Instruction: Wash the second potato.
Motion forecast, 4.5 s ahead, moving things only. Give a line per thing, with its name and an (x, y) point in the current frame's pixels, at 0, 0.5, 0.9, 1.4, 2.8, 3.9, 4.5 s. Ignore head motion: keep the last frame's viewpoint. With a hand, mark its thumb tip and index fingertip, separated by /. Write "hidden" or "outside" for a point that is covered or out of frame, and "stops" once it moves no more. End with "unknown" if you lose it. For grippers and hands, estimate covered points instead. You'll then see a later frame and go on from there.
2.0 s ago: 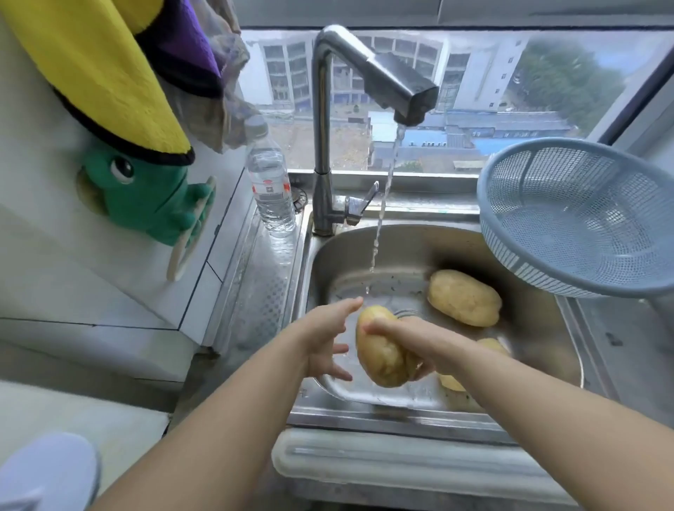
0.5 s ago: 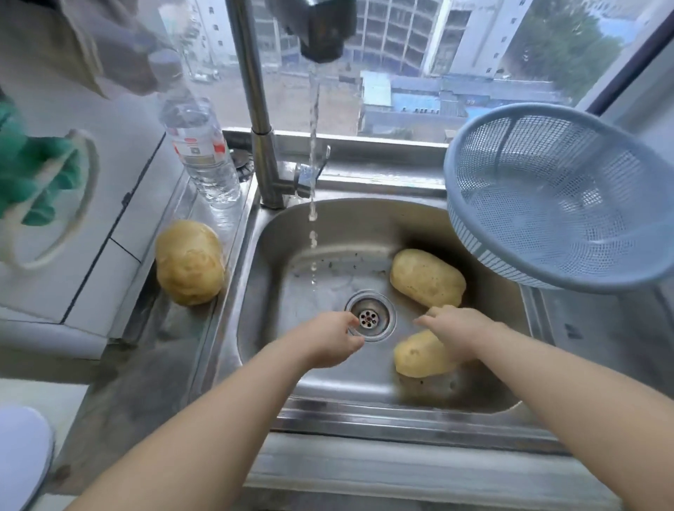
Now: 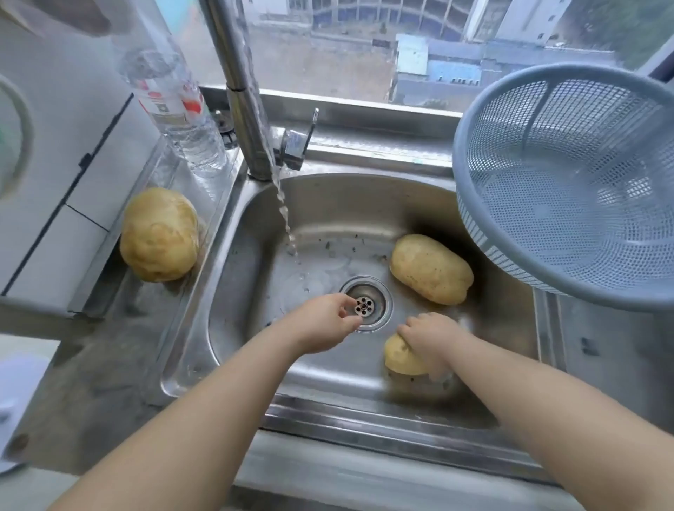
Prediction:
long smooth yellow potato: (413, 355) (319, 272) (267, 260) (257, 264) (265, 244) (270, 243) (258, 240)
left hand: (362, 314)/(357, 301) (290, 224)/(333, 251) (253, 182)/(296, 209) (240, 185)/(282, 222) (239, 158)/(285, 197) (284, 198)/(296, 215) (265, 199)/(289, 224)
right hand: (433, 370)/(406, 330) (283, 265)/(324, 239) (260, 190)/(285, 175) (288, 184)/(292, 195) (294, 160)/(284, 185) (317, 165)/(317, 171) (283, 166)/(272, 184)

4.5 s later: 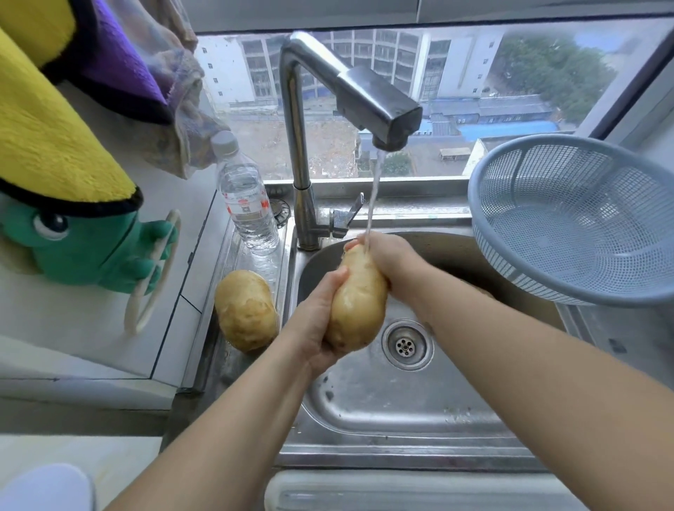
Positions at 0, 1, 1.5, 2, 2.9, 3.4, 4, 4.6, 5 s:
long smooth yellow potato: (358, 298) (361, 281) (363, 288) (362, 285) (344, 286) (365, 289) (350, 297) (350, 287) (380, 280)
left hand: (351, 267)/(368, 283) (362, 258)/(403, 281) (354, 260)/(365, 277) (354, 262)/(364, 272) (322, 265)/(366, 296) (393, 294)/(357, 263) (353, 272)/(360, 280) (340, 242)/(379, 283) (367, 247)/(372, 254)
right hand: (351, 239)/(343, 253) (373, 209)/(359, 227) (377, 221)/(363, 237) (376, 223)/(364, 242) (344, 241)/(364, 223) (388, 240)/(368, 258) (356, 237)/(341, 250) (341, 235)/(332, 250) (370, 245)/(354, 269)

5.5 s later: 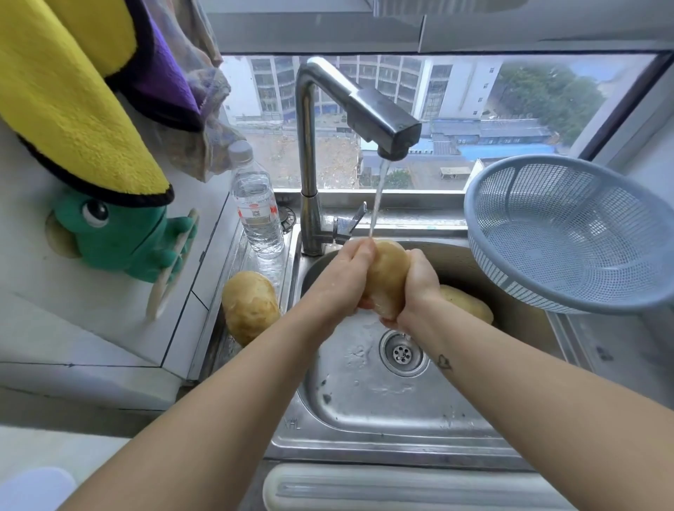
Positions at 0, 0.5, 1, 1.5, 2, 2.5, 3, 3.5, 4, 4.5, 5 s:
long smooth yellow potato: (386, 278) (388, 270) (384, 273) (385, 274) (389, 268) (385, 264) (386, 266) (360, 252) (378, 270) (365, 291) (368, 293)
left hand: (369, 238)/(379, 238) (369, 227)/(381, 235) (386, 243)/(384, 228) (383, 250)/(393, 228) (383, 237)/(398, 225) (377, 237)/(397, 216) (376, 240)/(396, 222) (345, 217)/(379, 232) (388, 234)/(343, 211) (348, 231)/(378, 237) (369, 236)/(392, 258)
right hand: (398, 256)/(376, 268) (410, 240)/(389, 252) (384, 249)/(354, 261) (369, 252)/(343, 264) (379, 242)/(350, 254) (376, 238)/(351, 256) (379, 240)/(354, 260) (339, 279)/(377, 210) (379, 217)/(359, 240) (338, 241)/(333, 226) (356, 231)/(355, 240)

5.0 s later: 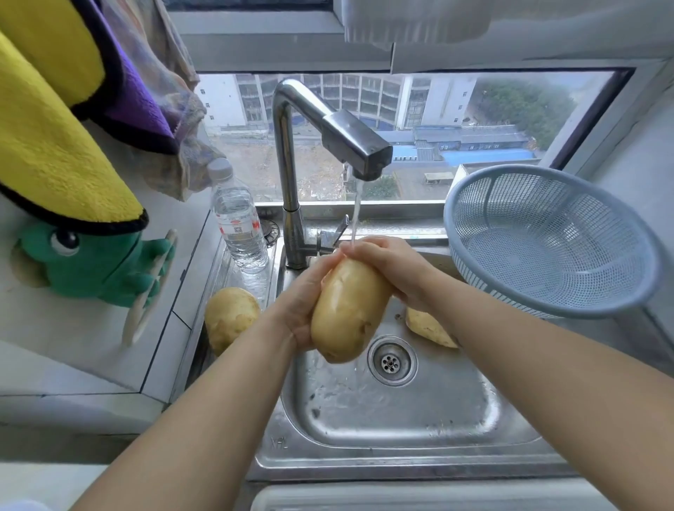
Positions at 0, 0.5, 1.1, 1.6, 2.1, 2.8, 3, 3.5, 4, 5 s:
long smooth yellow potato: (351, 308) (367, 277) (376, 291) (385, 291) (378, 279) (378, 270) (369, 265) (341, 309) (346, 296) (337, 271)
left hand: (350, 251)/(374, 272) (343, 242)/(337, 237) (366, 251)/(340, 234) (365, 234)/(379, 241) (334, 244)/(344, 244) (345, 223)/(349, 221) (349, 226)/(352, 215) (321, 261)/(343, 282) (339, 278)/(328, 270) (335, 245)/(345, 259)
right hand: (336, 247)/(337, 254) (378, 248)/(380, 264) (370, 273)/(370, 291) (391, 282)/(388, 287) (387, 261)/(387, 256) (401, 238)/(385, 263) (388, 235)/(376, 255) (331, 237)/(324, 246) (333, 237)/(330, 255) (316, 261)/(318, 230)

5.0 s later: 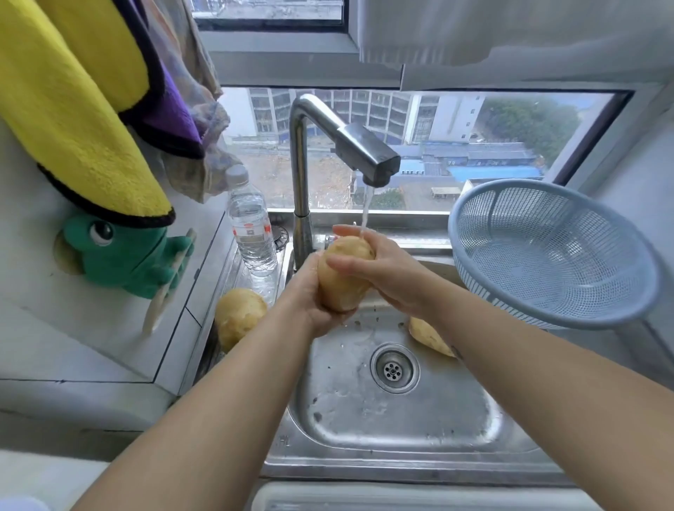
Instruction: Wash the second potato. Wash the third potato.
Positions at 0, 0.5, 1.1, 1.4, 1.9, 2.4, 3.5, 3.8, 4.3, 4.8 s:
long smooth yellow potato: (344, 274) (391, 329) (354, 380) (273, 407) (239, 416) (227, 401) stops
large speckled yellow potato: (432, 336) (432, 336) (432, 336) (432, 336) (432, 336) (432, 336) (449, 340) (440, 355) (388, 334) (372, 327)
left hand: (343, 249)/(352, 263) (359, 281)/(359, 273) (307, 366)/(299, 353) (231, 390)/(230, 383) (233, 388)/(214, 365) (325, 367)/(317, 354) (423, 346)/(431, 350) (388, 333)/(389, 346) (401, 325)/(375, 305) (395, 355)/(351, 285)
right hand: (326, 262)/(328, 234) (368, 332)/(370, 332) (326, 380)/(349, 362) (242, 414)/(272, 387) (231, 402)/(250, 409) (320, 378)/(324, 383) (426, 355)/(446, 324) (412, 351)/(410, 345) (379, 288)/(368, 286) (347, 269)/(341, 292)

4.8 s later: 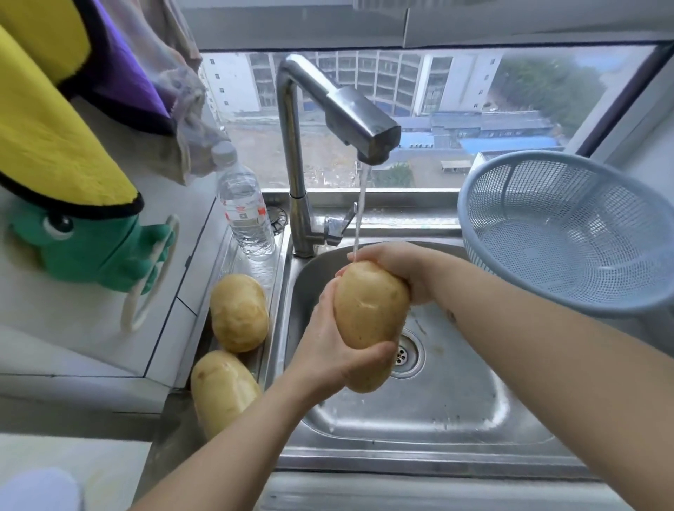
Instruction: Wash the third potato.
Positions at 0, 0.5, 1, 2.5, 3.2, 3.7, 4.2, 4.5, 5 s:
large speckled yellow potato: (370, 323) (362, 327) (355, 314) (378, 297) (372, 289) (375, 296) (372, 300) (382, 296) (380, 294)
left hand: (396, 349)/(350, 272) (390, 338)/(349, 280) (389, 316)/(348, 268) (353, 255)/(366, 267) (326, 272)/(348, 287) (321, 277)/(332, 267) (371, 277)/(343, 268) (391, 297)/(367, 259) (374, 269)/(370, 278)
right hand: (345, 256)/(340, 279) (332, 261)/(344, 268) (336, 267)/(346, 247) (396, 248)/(387, 258) (369, 249)/(397, 224) (401, 243)/(393, 245) (359, 266)/(393, 253) (384, 255)/(379, 286) (395, 243)/(396, 246)

